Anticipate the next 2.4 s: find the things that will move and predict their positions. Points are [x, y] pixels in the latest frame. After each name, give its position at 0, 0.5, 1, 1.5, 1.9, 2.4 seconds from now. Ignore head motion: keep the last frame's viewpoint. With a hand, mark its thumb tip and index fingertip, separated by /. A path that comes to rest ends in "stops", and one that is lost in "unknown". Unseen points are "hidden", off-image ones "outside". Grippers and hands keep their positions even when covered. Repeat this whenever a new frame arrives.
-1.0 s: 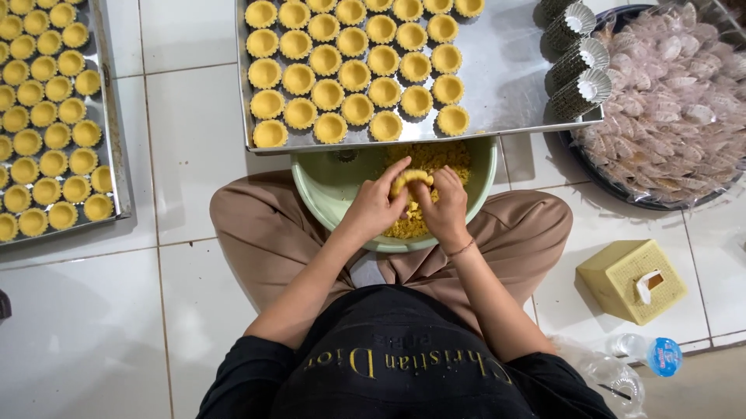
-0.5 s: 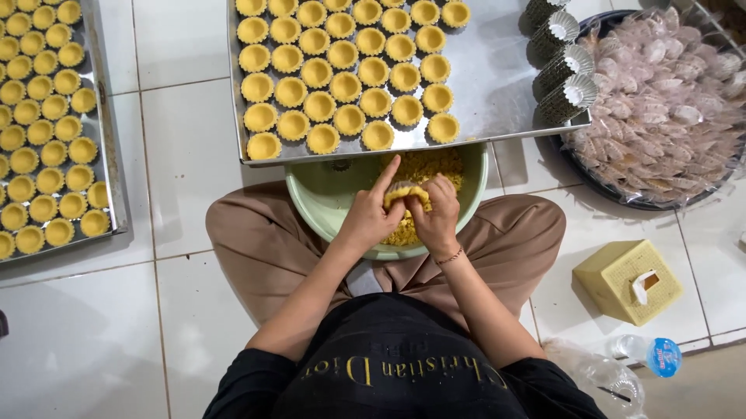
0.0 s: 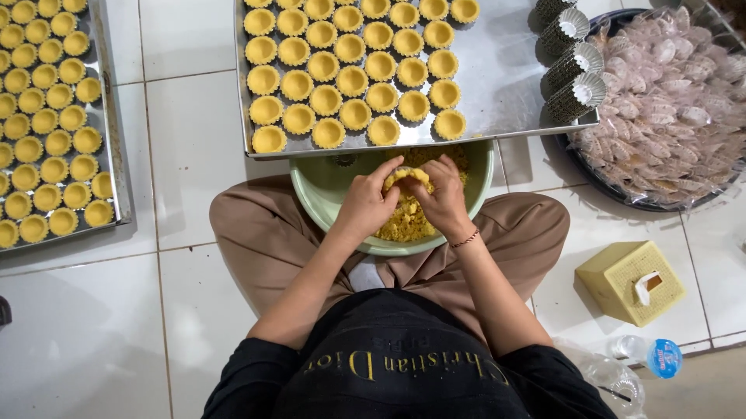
left hand: [396, 194]/[406, 161] [399, 190]/[395, 151] [398, 193]/[397, 143] [402, 188]/[389, 140] [403, 192]/[391, 153] [397, 200]/[392, 148]

